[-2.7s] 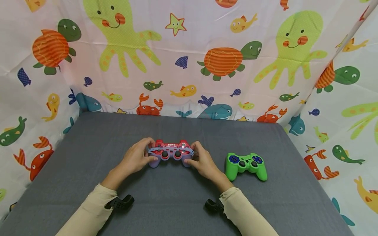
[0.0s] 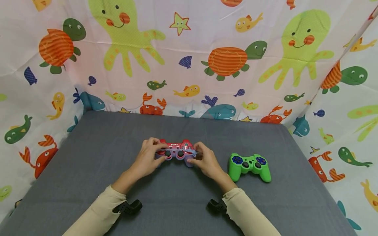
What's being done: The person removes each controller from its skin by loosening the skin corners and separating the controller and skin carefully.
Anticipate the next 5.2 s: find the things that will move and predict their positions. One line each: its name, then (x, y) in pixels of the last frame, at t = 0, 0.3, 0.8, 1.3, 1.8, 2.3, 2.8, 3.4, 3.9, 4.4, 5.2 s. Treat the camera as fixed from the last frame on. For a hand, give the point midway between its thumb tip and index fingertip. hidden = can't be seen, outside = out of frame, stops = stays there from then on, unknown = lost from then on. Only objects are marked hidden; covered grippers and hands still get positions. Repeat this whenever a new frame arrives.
left hand: (170, 152) (170, 153) (169, 154) (168, 152) (169, 153) (167, 157) (164, 148) (163, 154) stops
right hand: (192, 155) (192, 155) (192, 156) (190, 153) (189, 151) (189, 150) (189, 151) (187, 152) (184, 153) stops

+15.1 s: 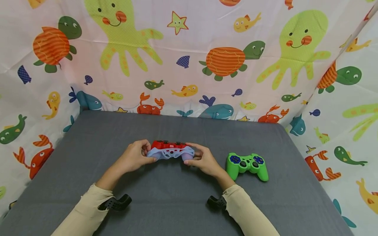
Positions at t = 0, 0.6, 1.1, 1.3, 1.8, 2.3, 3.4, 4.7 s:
left hand: (155, 155) (154, 157) (154, 156) (160, 156) (162, 155) (162, 155) (154, 144) (158, 148)

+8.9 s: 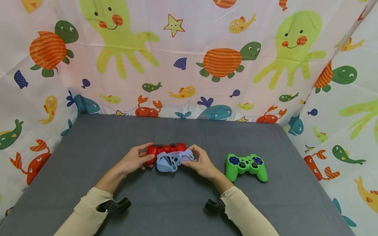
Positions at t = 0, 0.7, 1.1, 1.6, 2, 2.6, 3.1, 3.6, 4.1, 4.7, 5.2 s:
red game controller: (167, 150) (166, 149) (165, 149) (165, 149) (159, 142) (136, 131) (127, 133) (121, 135) (118, 136) stops
light blue silicone controller skin: (174, 160) (173, 159) (173, 162) (176, 162) (179, 160) (183, 158) (184, 158) stops
left hand: (156, 148) (156, 148) (155, 147) (154, 146) (147, 139) (123, 128) (115, 129) (110, 130) (106, 133) (104, 131) (131, 130)
right hand: (186, 158) (186, 157) (186, 157) (188, 158) (189, 155) (190, 153) stops

